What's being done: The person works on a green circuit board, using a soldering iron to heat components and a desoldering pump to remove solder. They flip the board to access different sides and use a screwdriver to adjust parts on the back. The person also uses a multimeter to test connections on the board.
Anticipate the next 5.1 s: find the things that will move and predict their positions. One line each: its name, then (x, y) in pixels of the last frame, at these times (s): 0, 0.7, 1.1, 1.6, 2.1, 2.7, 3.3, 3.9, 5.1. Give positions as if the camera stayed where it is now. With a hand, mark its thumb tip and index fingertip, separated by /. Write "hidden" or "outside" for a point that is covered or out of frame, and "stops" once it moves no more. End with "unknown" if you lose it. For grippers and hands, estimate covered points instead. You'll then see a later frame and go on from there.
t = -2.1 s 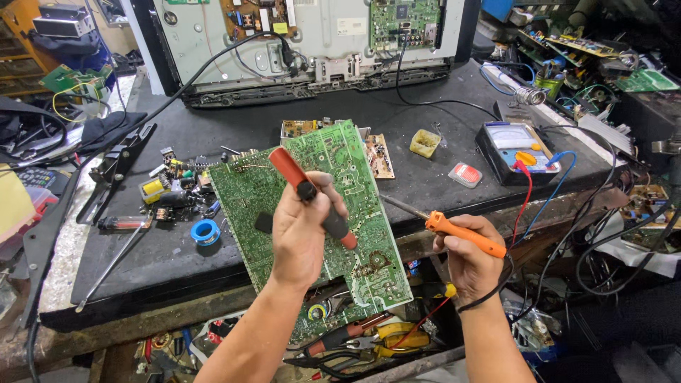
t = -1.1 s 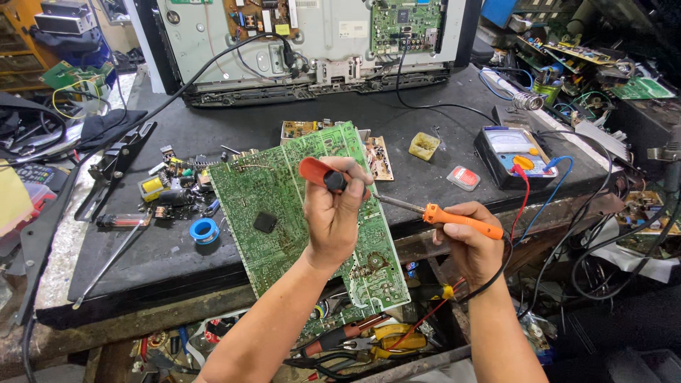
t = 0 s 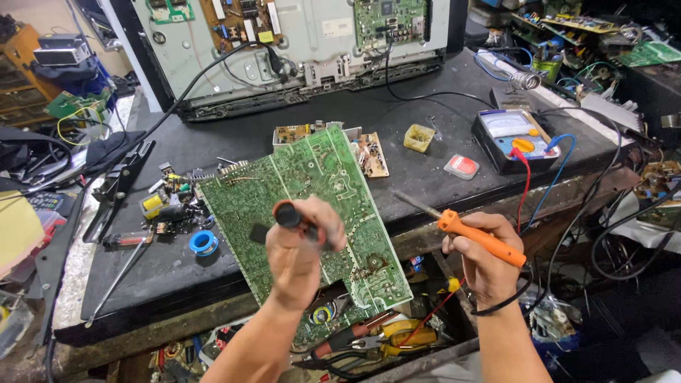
orange-handled soldering iron: (461, 228) (440, 220) (439, 218) (437, 218) (436, 219) (604, 114) (547, 93) (534, 100) (534, 100)
red and black desoldering pump: (299, 223) (283, 221) (287, 213) (319, 186) (329, 182) (177, 219) (161, 239) (173, 235) (173, 248)
yellow and black screwdriver: (430, 286) (430, 286) (430, 286) (430, 286) (430, 286) (430, 286) (430, 286) (430, 286) (451, 294)
left hand: (313, 234)/(327, 235) (290, 215)/(297, 202) (295, 211)/(296, 197) (349, 185)/(351, 181) (358, 183)/(360, 178) (197, 233)/(182, 206) (164, 252)/(160, 229) (178, 236)/(183, 226) (326, 144)/(305, 129)
right hand: (456, 241)/(466, 220) (445, 227)/(446, 214) (444, 223)/(444, 211) (439, 228)/(442, 212) (436, 229)/(441, 216) (602, 123)/(602, 116) (552, 111)/(553, 90) (485, 250)/(480, 243) (443, 291)/(416, 286)

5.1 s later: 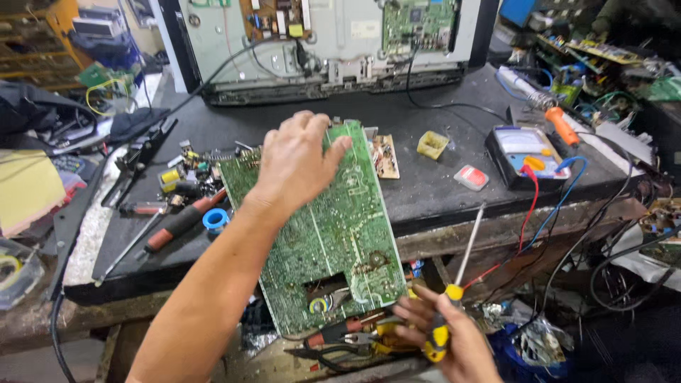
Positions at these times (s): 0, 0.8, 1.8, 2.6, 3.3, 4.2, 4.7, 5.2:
large green and brown circuit board: (317, 229) (359, 142) (360, 220) (364, 192) stops
yellow and black screwdriver: (450, 300) (554, 244) (478, 218) (453, 321) (447, 313) (451, 307) (450, 306) (445, 305)
left hand: (347, 139)/(328, 122) (225, 34)/(268, 65) (325, 301)/(317, 250) (401, 252)/(414, 259) (397, 236)/(408, 242) (396, 233)/(407, 243) (405, 235)/(412, 248) (402, 237)/(411, 239)
right hand: (442, 297)/(415, 290) (532, 242)/(524, 188) (456, 221)/(464, 204) (467, 356)/(464, 319) (463, 346)/(459, 310) (478, 327)/(453, 308) (469, 353)/(461, 301) (467, 352)/(460, 312)

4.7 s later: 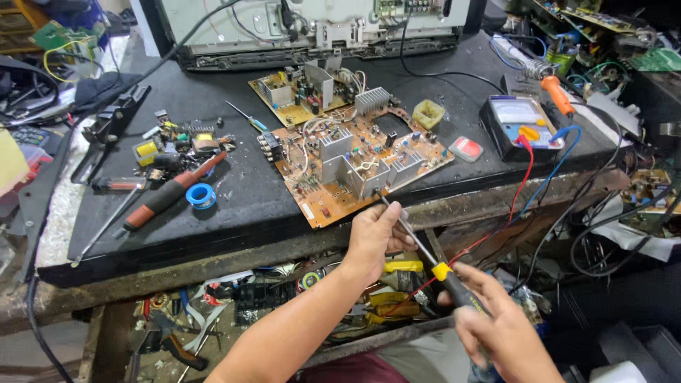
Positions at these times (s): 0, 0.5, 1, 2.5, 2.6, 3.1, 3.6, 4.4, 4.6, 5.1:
yellow and black screwdriver: (444, 274) (439, 274) (439, 277) (449, 283) (457, 285) (438, 293) (371, 293) stops
left hand: (399, 206)/(405, 218) (396, 208)/(405, 209) (400, 206)/(397, 213) (381, 193)/(391, 193) (380, 191)/(389, 192) (371, 221)/(379, 214) (279, 176)/(280, 167) (294, 186)/(296, 182) stops
right hand: (461, 318)/(454, 269) (460, 317)/(452, 280) (446, 309)/(431, 280) (433, 252)/(428, 266) (445, 255)/(438, 269) (428, 297)/(446, 300) (377, 198)/(384, 206) (372, 196)/(379, 199) stops

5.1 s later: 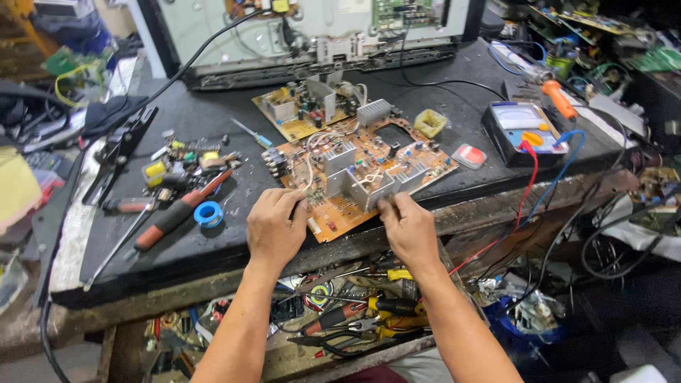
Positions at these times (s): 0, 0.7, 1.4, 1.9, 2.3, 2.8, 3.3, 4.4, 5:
left hand: (302, 200)/(304, 196) (380, 244)/(377, 228) (355, 227)/(350, 225) (354, 227)/(350, 227) (354, 228)/(350, 227) (353, 227)/(349, 227) (353, 228)/(347, 228) (347, 227)/(344, 228) (263, 198)/(261, 198)
right hand: (380, 204)/(384, 211) (370, 235)/(369, 241) (375, 207)/(387, 203) (377, 206)/(386, 209) (380, 203)/(386, 200) (384, 206)/(385, 201) (376, 210)/(386, 203) (377, 207)/(387, 207) (424, 217)/(428, 208)

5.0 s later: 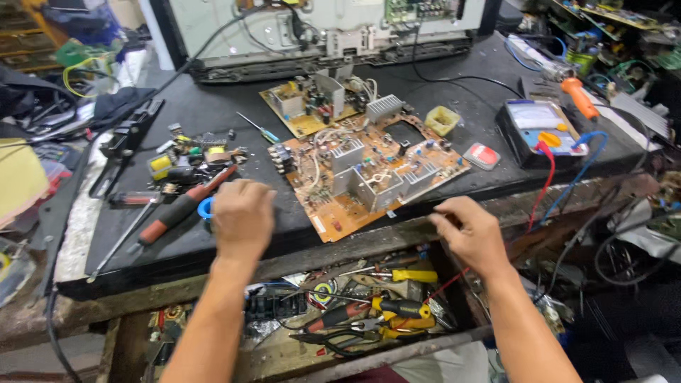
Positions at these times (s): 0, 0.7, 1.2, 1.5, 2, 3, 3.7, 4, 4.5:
large green and brown circuit board: (369, 170) (361, 170) (366, 168) (363, 167) (392, 123) (363, 130) stops
orange-handled soldering iron: (574, 89) (574, 89) (578, 89) (622, 107) outside (411, 152) (411, 150) (417, 146) (429, 135)
left hand: (269, 193)/(266, 194) (390, 205)/(394, 206) (395, 200)/(394, 206) (389, 207)/(395, 207) (382, 142)/(362, 136) (356, 76)/(348, 73) (357, 74)/(346, 72) (357, 80)/(341, 74) (357, 79)/(351, 75)
right hand: (432, 217)/(437, 209) (624, 115)/(634, 114) (584, 112)/(595, 101) (655, 123)/(647, 119) (678, 219)/(662, 204) (406, 170)/(421, 155) (404, 166)/(424, 150) (413, 155)/(435, 142) (425, 144)/(447, 133)

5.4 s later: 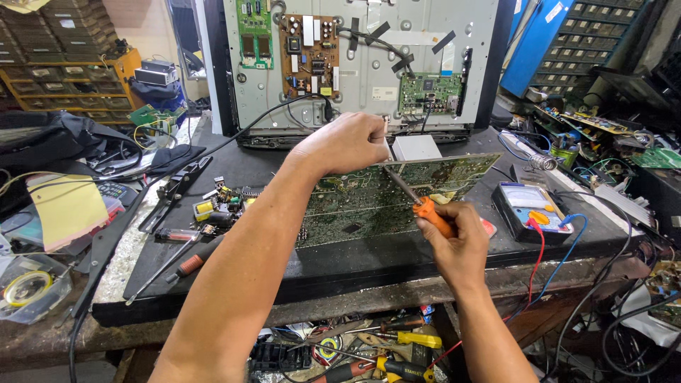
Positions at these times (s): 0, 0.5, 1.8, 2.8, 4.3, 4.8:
orange-handled soldering iron: (426, 210) (405, 216) (403, 221) (399, 223) (386, 229) (387, 229)
right hand: (419, 220)/(437, 211) (403, 230)/(407, 221) (405, 235)/(403, 226) (399, 235)/(396, 226) (385, 243)/(383, 236) (385, 243)/(383, 236)

